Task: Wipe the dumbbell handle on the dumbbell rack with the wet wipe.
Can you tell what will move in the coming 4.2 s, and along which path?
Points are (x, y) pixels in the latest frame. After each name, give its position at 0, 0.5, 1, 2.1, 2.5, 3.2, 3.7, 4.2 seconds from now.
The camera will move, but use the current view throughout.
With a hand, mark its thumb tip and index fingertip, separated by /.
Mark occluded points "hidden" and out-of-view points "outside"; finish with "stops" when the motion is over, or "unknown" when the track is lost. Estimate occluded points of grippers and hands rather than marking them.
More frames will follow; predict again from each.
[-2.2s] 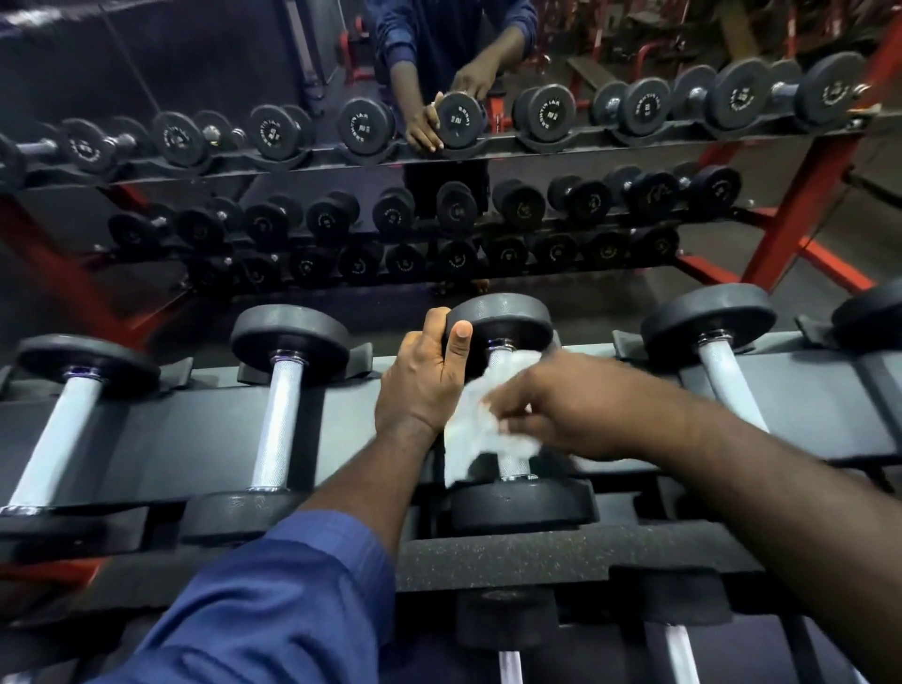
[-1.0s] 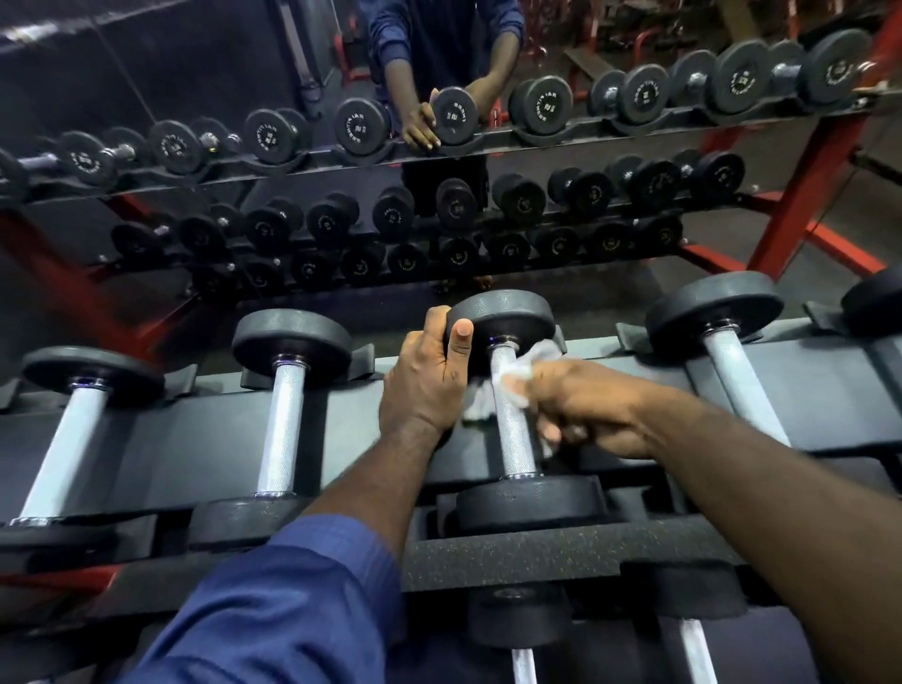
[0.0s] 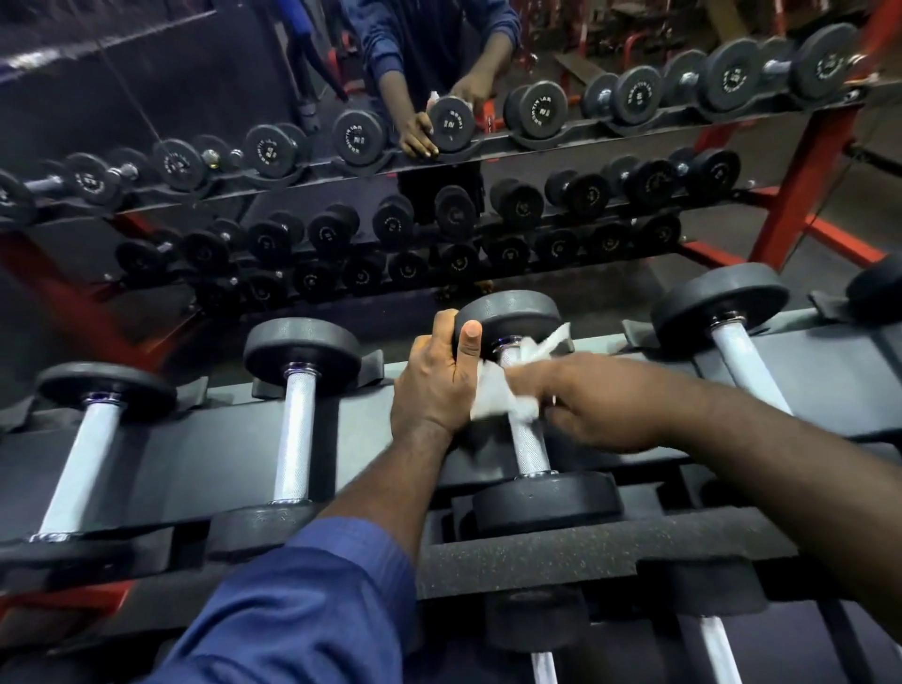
white wet wipe: (509, 385) (497, 418) (544, 363) (884, 402) outside (827, 328) (791, 307) (755, 316)
left hand: (474, 319)/(458, 309) (473, 322)/(458, 310) (470, 325)/(453, 304) (836, 394)/(824, 372) (879, 361)/(878, 367) (810, 337)/(795, 332) (749, 248)/(739, 257) (774, 261)/(739, 301)
right hand: (542, 414)/(495, 413) (523, 443)/(506, 456) (550, 395)/(539, 408) outside/(868, 407) outside (843, 314)/(828, 324) (798, 323)/(795, 314) (767, 324)/(751, 326)

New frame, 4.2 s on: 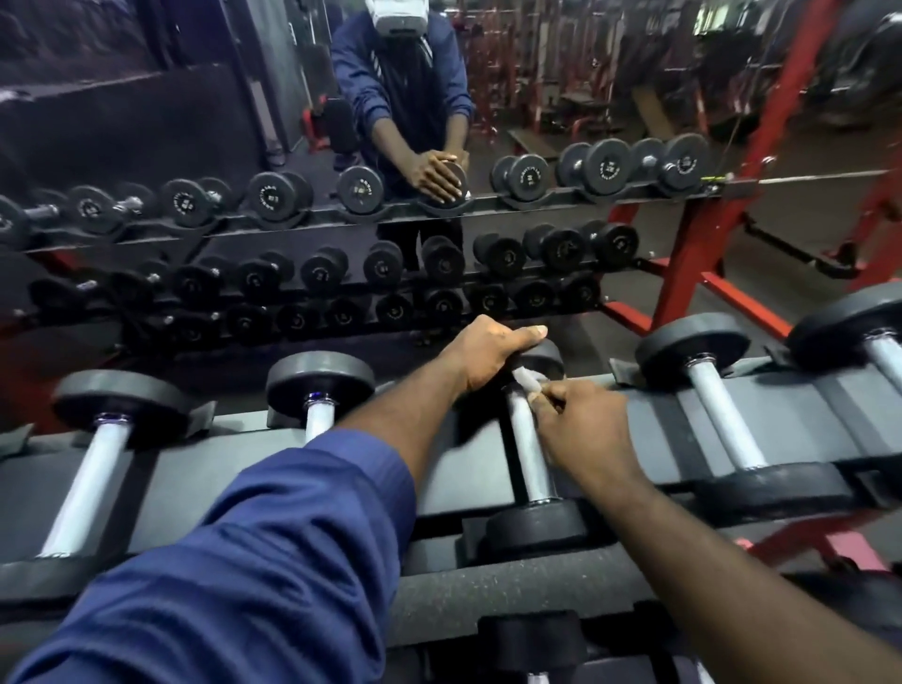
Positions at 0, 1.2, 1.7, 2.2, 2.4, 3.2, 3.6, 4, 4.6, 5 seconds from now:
white wet wipe: (530, 382) (492, 392) (503, 392) (497, 422) (506, 416) (498, 431) (516, 459) (529, 489) (539, 418) (563, 478)
left hand: (546, 335)/(512, 369) (462, 357)/(465, 379) (460, 357)/(465, 371) (462, 352)/(459, 360) (460, 350)/(454, 372) (460, 352)/(449, 370) stops
right hand: (536, 390)/(529, 391) (487, 411)/(477, 397) (507, 406)/(489, 388) (522, 414)/(497, 416) (526, 409)/(508, 409) (517, 422)/(491, 425) (533, 439)/(498, 453) (540, 480)/(514, 488) (547, 435)/(528, 412) (565, 479)/(548, 474)

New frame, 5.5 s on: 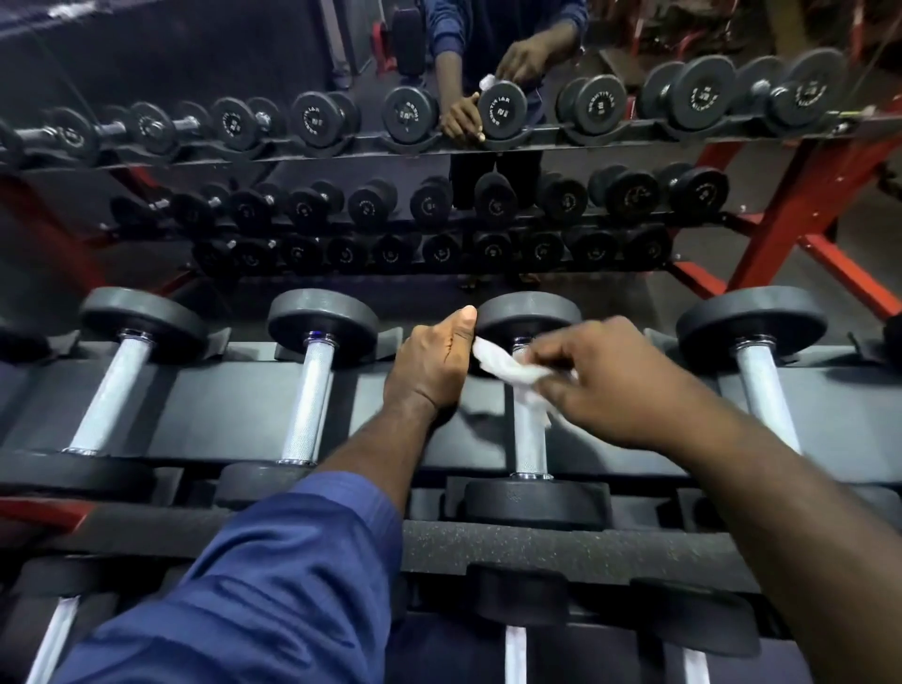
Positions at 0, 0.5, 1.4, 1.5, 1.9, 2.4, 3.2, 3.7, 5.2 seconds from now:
white wet wipe: (513, 369) (496, 400) (516, 466) (485, 474) (550, 469) (608, 487) (502, 469) (490, 470) (756, 354)
left hand: (467, 308)/(466, 334) (467, 306)/(471, 335) (465, 308)/(460, 332) (465, 308)/(461, 333) (466, 305)/(460, 336) (464, 307)/(464, 346) (470, 306)/(468, 328) (469, 309)/(478, 310) (723, 328)/(695, 290)
right hand: (541, 381)/(519, 381) (523, 378)/(510, 381) (529, 452)/(495, 465) (517, 465)/(489, 471) (584, 464)/(542, 467) (585, 476)/(583, 491) (539, 460)/(496, 458) (520, 471)/(483, 465) (806, 371)/(779, 346)

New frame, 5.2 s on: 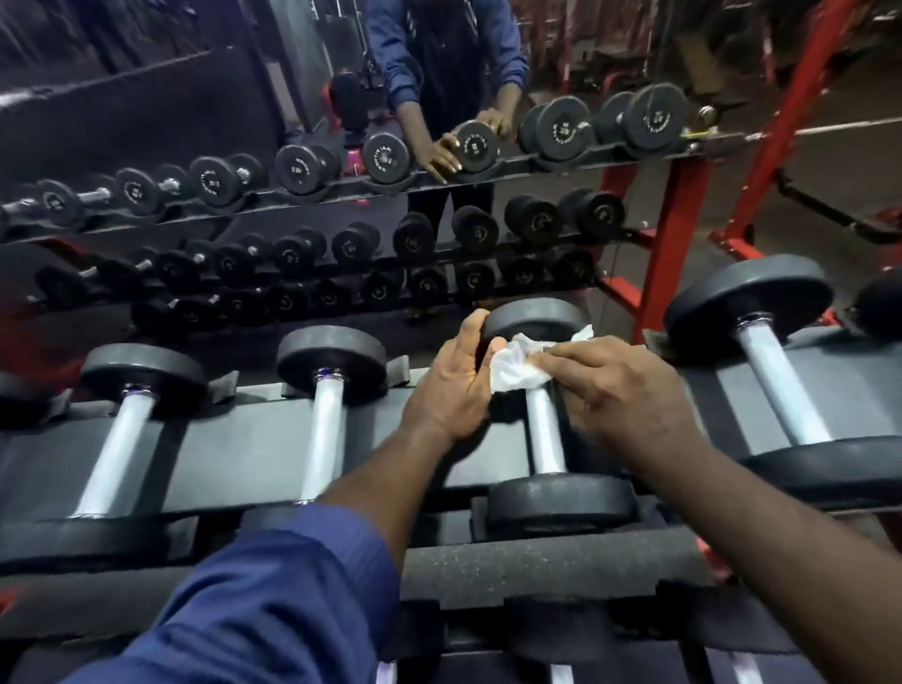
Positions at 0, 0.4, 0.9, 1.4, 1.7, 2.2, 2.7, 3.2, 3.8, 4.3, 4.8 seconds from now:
white wet wipe: (523, 362) (516, 367) (527, 356) (506, 355) (558, 355) (569, 367) (567, 355) (514, 388) (530, 362) (560, 357) (548, 382)
right hand: (564, 373)/(540, 352) (551, 374)/(524, 361) (561, 380)/(545, 348) (532, 375)/(518, 357) (566, 374)/(558, 363) (562, 358)/(568, 394) (566, 352)/(563, 358) (514, 403)/(506, 378) (505, 394)/(508, 368) (562, 367)/(552, 369) (553, 382)/(551, 390)

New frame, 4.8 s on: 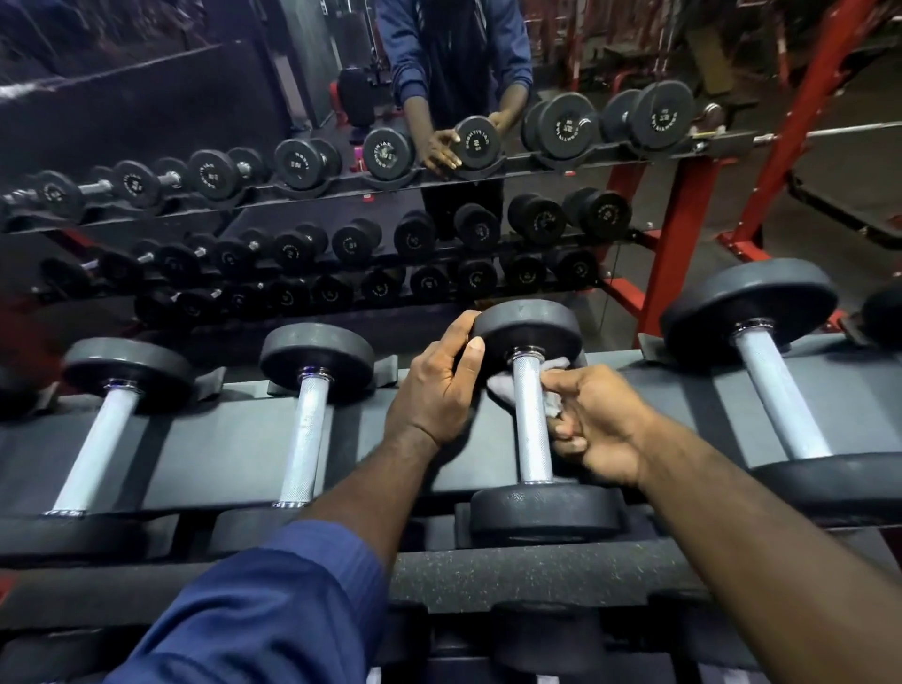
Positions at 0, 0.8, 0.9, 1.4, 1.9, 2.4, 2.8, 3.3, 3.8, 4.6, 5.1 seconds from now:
white wet wipe: (536, 385) (531, 411) (526, 408) (541, 474) (586, 478) (554, 468) (498, 468) (491, 463) (484, 457) (495, 383) (589, 370)
right hand: (541, 385)/(537, 394) (556, 423)/(539, 421) (555, 427)/(534, 417) (562, 464)/(563, 483) (596, 468)/(614, 494) (577, 453)/(602, 492) (496, 465)/(515, 483) (420, 504)/(498, 475) (456, 474)/(500, 470) (503, 413)/(491, 397) (598, 366)/(582, 375)

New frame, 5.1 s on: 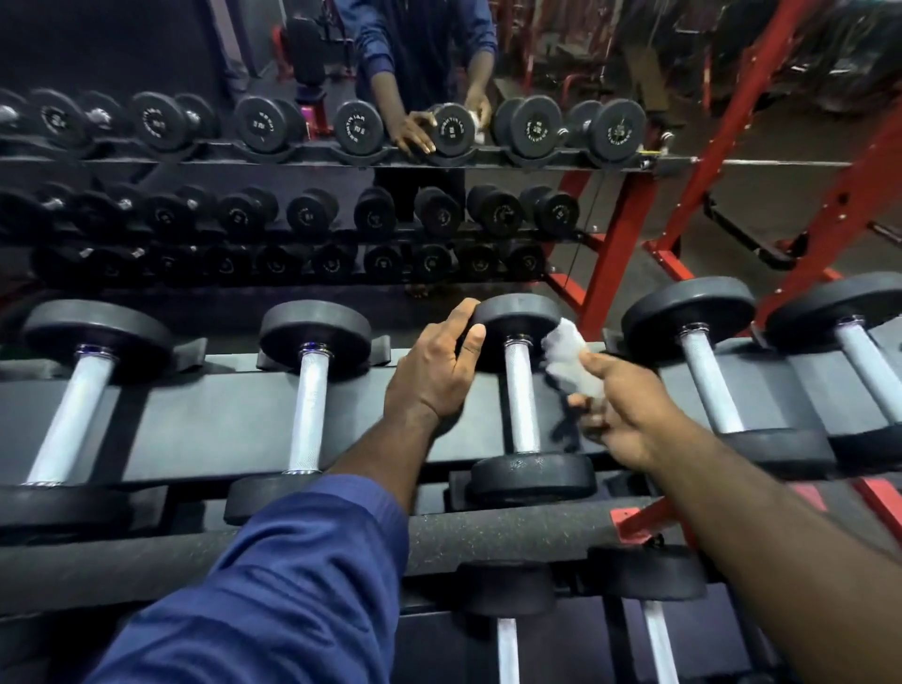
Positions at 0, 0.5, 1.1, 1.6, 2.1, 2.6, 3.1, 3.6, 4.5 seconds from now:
white wet wipe: (569, 358) (539, 418) (527, 333) (508, 399) (528, 350) (532, 351) (564, 377) (737, 358) (722, 327)
left hand: (478, 326)/(471, 297) (479, 325)/(474, 297) (476, 327)/(470, 298) (477, 326)/(473, 297) (473, 326)/(472, 298) (476, 326)/(471, 298) (474, 327)/(467, 296) (672, 301)/(653, 280) (744, 276)/(703, 302)
right hand: (578, 355)/(563, 362) (533, 371)/(525, 399) (543, 342)/(524, 342) (532, 410)/(505, 401) (538, 372)/(514, 350) (547, 378)/(533, 350) (569, 378)/(560, 376) (756, 341)/(750, 331) (727, 336)/(718, 327)

